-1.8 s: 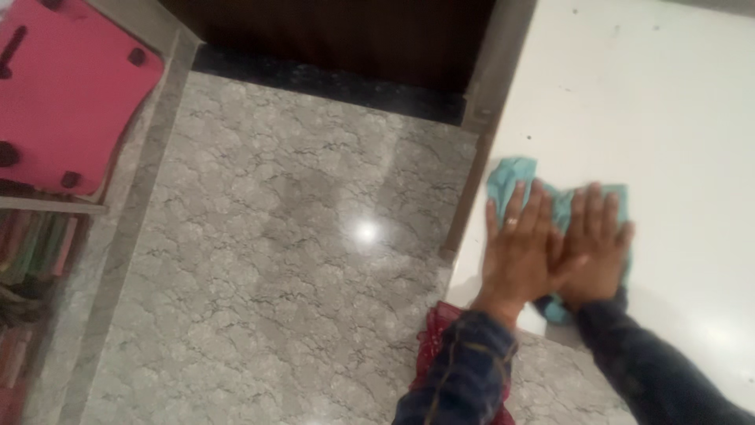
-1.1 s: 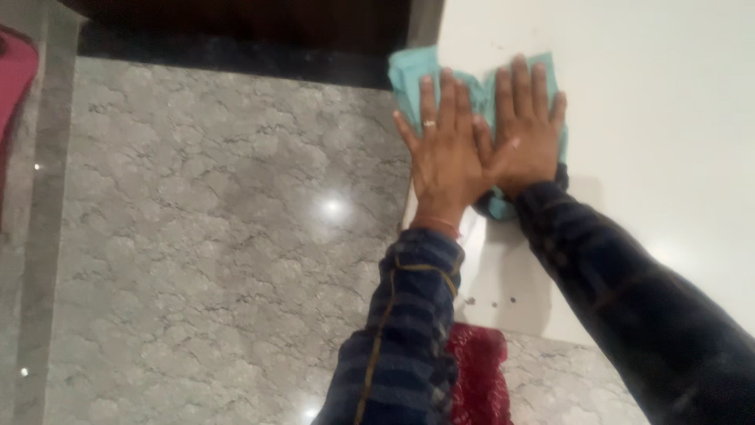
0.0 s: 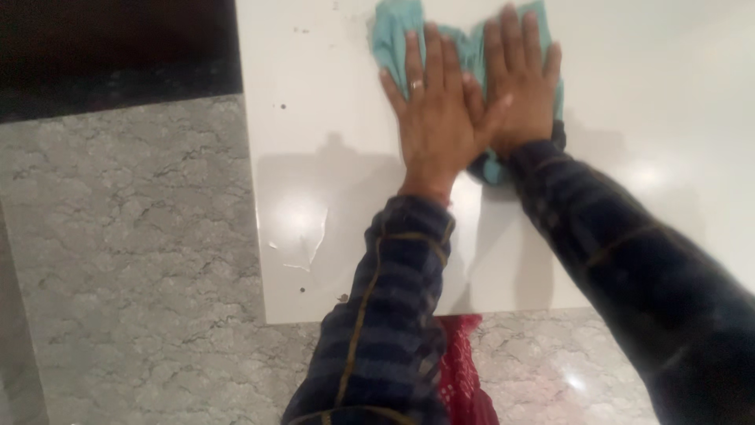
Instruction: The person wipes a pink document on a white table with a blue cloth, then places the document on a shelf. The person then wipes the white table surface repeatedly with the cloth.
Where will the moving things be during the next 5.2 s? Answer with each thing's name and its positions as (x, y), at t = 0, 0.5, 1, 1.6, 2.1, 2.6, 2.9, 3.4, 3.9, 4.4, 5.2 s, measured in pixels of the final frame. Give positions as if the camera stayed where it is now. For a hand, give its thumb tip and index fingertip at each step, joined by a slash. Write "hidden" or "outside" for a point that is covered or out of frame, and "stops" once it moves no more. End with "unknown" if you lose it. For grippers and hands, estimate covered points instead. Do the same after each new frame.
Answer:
light blue cloth: (470, 68) (526, 183) (606, 144) (644, 64) (619, 200) (693, 231) outside outside outside outside (358, 181)
left hand: (509, 93)/(445, 33) (565, 207)/(507, 140) (638, 177)/(600, 103) (676, 90)/(639, 22) (648, 230)/(618, 156) (727, 272)/(718, 188) outside outside outside (677, 12)/outside (385, 191)/(302, 151)
right hand: (468, 77)/(494, 20) (525, 186)/(550, 132) (602, 150)/(638, 102) (631, 65)/(675, 29) (611, 195)/(661, 166) (680, 226)/(741, 201) outside outside outside outside (350, 183)/(364, 118)

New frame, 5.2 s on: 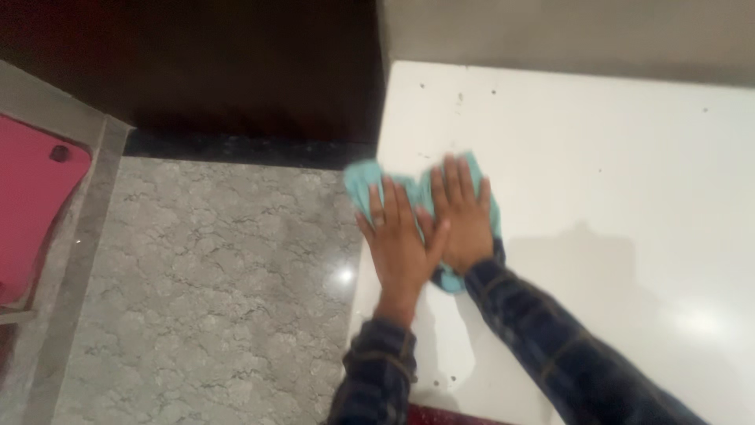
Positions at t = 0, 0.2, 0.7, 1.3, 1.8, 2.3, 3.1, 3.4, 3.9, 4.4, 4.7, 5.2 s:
light blue cloth: (427, 209) (434, 262) (436, 182) (442, 141) (445, 213) (424, 324) (557, 355) (614, 316) (560, 327) (540, 214) (540, 169) (464, 230)
left hand: (446, 218)/(394, 181) (455, 277)/(406, 237) (460, 189)/(410, 162) (459, 141)/(405, 125) (471, 220)/(415, 195) (453, 336)/(394, 308) (601, 382)/(529, 327) (660, 337)/(588, 285) (598, 357)/(533, 304) (575, 229)/(517, 192) (579, 180)/(519, 147) (492, 248)/(439, 212)
right hand: (420, 210)/(438, 168) (430, 267)/(437, 223) (435, 185)/(434, 147) (433, 141)/(430, 105) (444, 211)/(448, 169) (424, 323)/(424, 276) (559, 357)/(568, 309) (614, 314)/(629, 271) (562, 333)/(574, 287) (540, 215)/(560, 181) (545, 165)/(581, 137) (465, 230)/(492, 194)

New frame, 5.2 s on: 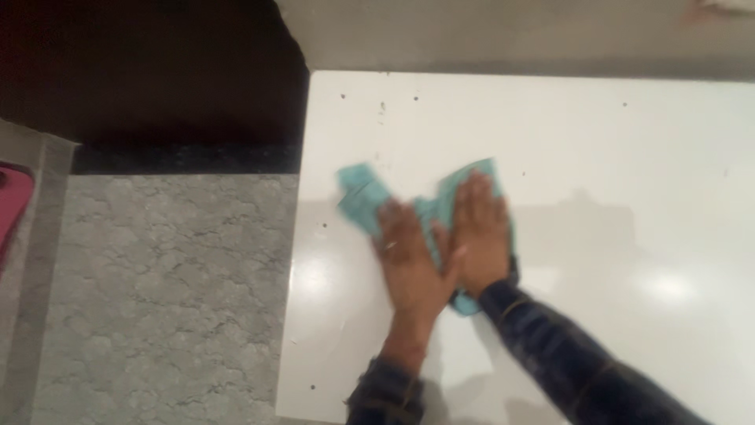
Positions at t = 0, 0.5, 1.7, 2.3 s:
light blue cloth: (433, 224) (446, 182) (646, 122) (666, 230)
left hand: (464, 244)/(403, 205) (483, 198)/(417, 156) (689, 139)/(637, 89) (707, 259)/(659, 198)
right hand: (435, 223)/(465, 181) (446, 181)/(477, 141) (646, 121)/(688, 93) (667, 230)/(709, 205)

